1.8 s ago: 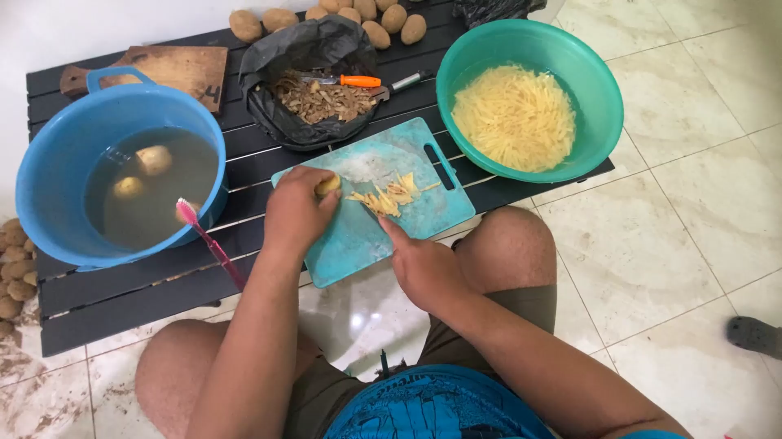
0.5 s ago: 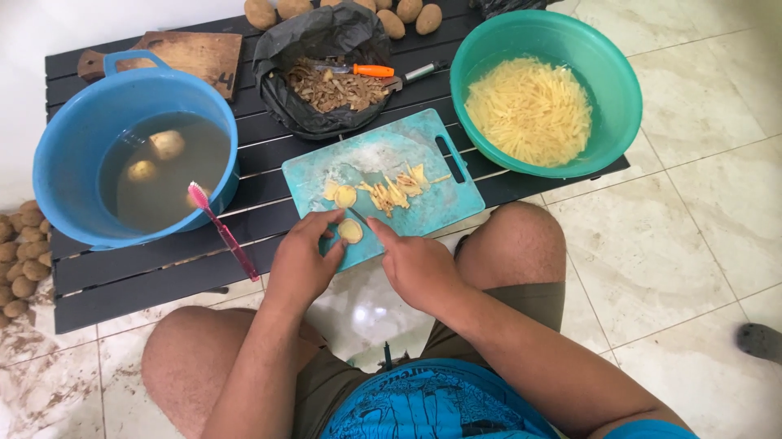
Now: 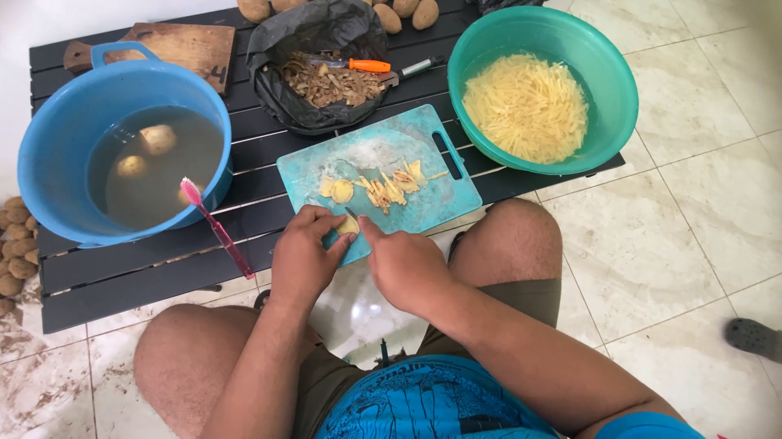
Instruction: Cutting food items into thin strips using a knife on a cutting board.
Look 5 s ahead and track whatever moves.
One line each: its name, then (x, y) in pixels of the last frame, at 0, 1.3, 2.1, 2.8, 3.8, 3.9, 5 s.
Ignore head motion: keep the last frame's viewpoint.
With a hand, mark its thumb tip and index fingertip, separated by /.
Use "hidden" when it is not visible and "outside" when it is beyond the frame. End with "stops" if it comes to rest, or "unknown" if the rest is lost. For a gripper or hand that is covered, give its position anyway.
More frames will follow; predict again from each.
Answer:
small kitchen knife: (354, 218) (355, 226) (347, 214) (360, 235) (346, 218) stops
right hand: (379, 248)/(368, 223) (375, 268)/(366, 232) (366, 249)/(358, 218) (381, 279)/(368, 240) (362, 256)/(358, 222) (365, 260)/(359, 225) (366, 253)/(356, 221)

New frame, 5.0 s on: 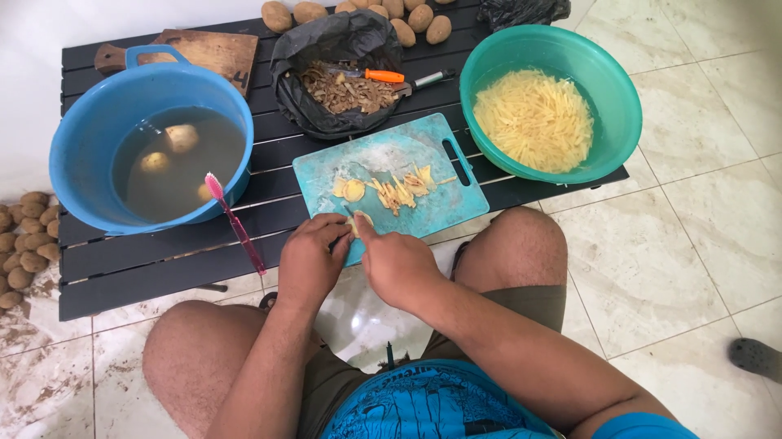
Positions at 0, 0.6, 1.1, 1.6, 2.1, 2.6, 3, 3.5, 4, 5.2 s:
small kitchen knife: (352, 215) (370, 246) (369, 243) (367, 239) (369, 240) (372, 239) (375, 236) (362, 222) (351, 218) (355, 227)
right hand: (372, 251)/(363, 220) (393, 294)/(380, 253) (396, 295)/(383, 252) (396, 297)/(386, 246) (397, 296)/(388, 245) (402, 290)/(392, 242) (404, 280)/(389, 241) (384, 258)/(371, 226) (373, 254)/(364, 221) (378, 265)/(366, 229)

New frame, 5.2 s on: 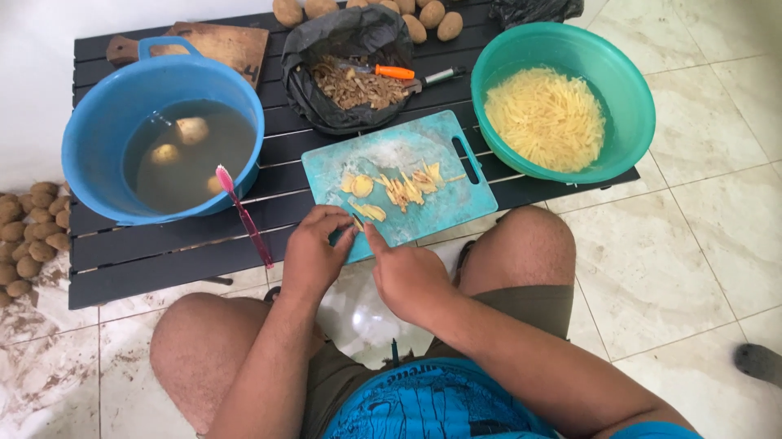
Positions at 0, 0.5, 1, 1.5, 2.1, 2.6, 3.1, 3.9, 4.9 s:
small kitchen knife: (362, 223) (364, 235) (364, 225) (357, 220) (374, 244) (366, 237) (378, 211) (377, 222) (367, 213)
stack of potato slices: (369, 215) (367, 214) (367, 213) (366, 214) (366, 212) (366, 212) (382, 202) hidden hidden
potato slice piece: (347, 183) (347, 183) (347, 183) (347, 183) (347, 183) (347, 183) (347, 183) (353, 218) (362, 220)
left hand: (352, 231)/(351, 222) (352, 228)/(351, 222) (353, 230)/(351, 222) (350, 229)/(349, 220) (351, 228)/(348, 222) (337, 221)/(335, 213) (330, 224)/(332, 216) (348, 238)/(353, 220) (358, 232)/(358, 220)
right hand: (384, 262)/(372, 226) (387, 279)/(376, 241) (389, 268)/(376, 230) (377, 261)/(367, 224) (407, 281)/(388, 244) (400, 275)/(375, 238) (403, 254)/(390, 216) (399, 258)/(387, 225) (389, 246)/(380, 216)

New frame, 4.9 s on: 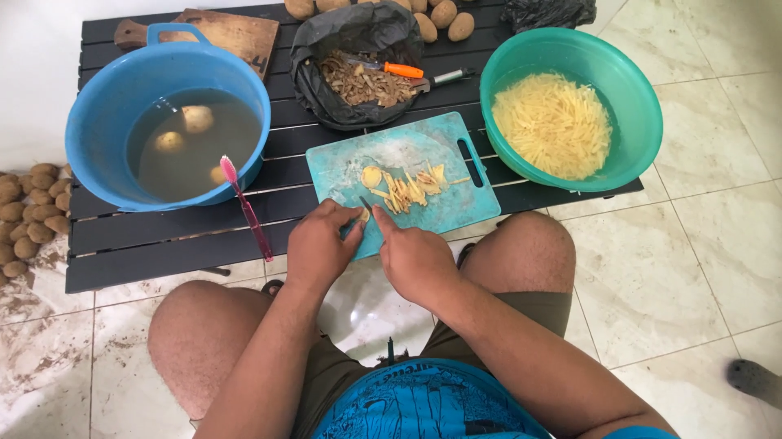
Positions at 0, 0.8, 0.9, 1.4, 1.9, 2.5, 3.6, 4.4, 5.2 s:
small kitchen knife: (369, 207) (375, 216) (366, 206) (374, 231) (361, 204) (371, 232) (361, 212) (360, 214) (365, 239)
left hand: (359, 226)/(360, 214) (358, 226)/(357, 212) (358, 227)/(358, 213) (359, 226)/(358, 213) (355, 226)/(358, 216) (354, 225)/(356, 214) (353, 225)/(357, 216) (352, 226)/(353, 218) (342, 224)/(347, 211)
right hand: (390, 241)/(382, 211) (391, 256)/(383, 215) (382, 246)/(375, 210) (391, 280)/(382, 235) (375, 243)/(371, 204) (387, 282)/(378, 235) (374, 255)/(372, 216) (377, 252)/(371, 213) (387, 282)/(376, 241)

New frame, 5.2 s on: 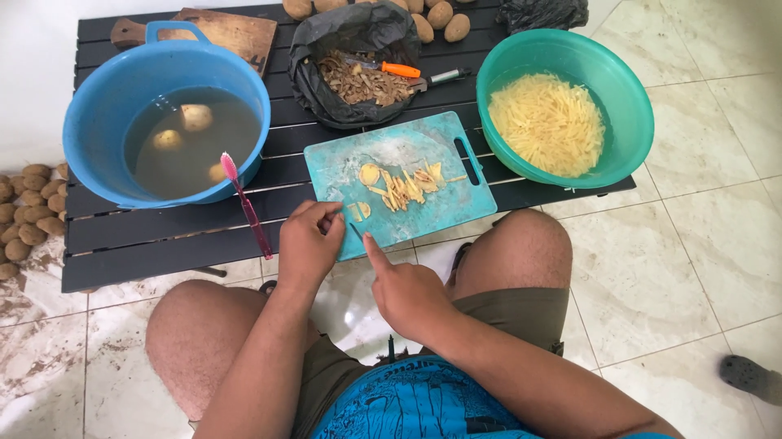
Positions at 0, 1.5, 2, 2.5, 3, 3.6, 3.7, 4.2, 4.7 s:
small kitchen knife: (360, 235) (362, 202) (377, 233) (358, 202) (376, 226) (365, 218) (370, 230) (357, 205) (375, 243)
round potato slice: (369, 174) (355, 212) stops
left hand: (337, 221)/(342, 208) (353, 228)/(356, 208) stops
right hand: (382, 278)/(371, 238) (378, 236)/(372, 204) (395, 278)/(388, 232) (374, 241)/(371, 205) (394, 271)/(387, 227) (380, 263)/(373, 220) (388, 279)/(379, 234) (373, 242)/(369, 206) (394, 290)/(386, 245)

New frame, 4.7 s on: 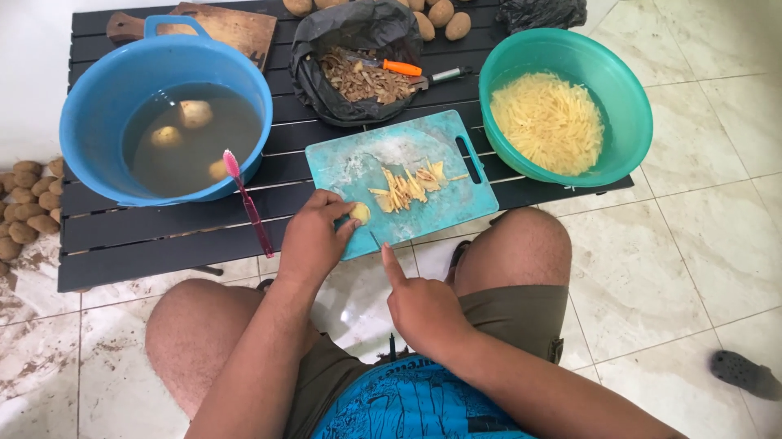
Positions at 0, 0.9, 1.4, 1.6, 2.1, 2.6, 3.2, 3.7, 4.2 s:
small kitchen knife: (379, 244) (378, 242) (355, 204) (359, 212) (368, 222) (365, 225) (354, 207) (373, 240) (353, 210)
right hand: (398, 292)/(390, 246) (398, 287)/(392, 247) (371, 242)/(366, 206) (375, 252)/(371, 212) (386, 262)/(377, 221) (382, 270)/(374, 227) (372, 247)/(366, 209) (395, 284)/(386, 243) (371, 247)/(365, 211)

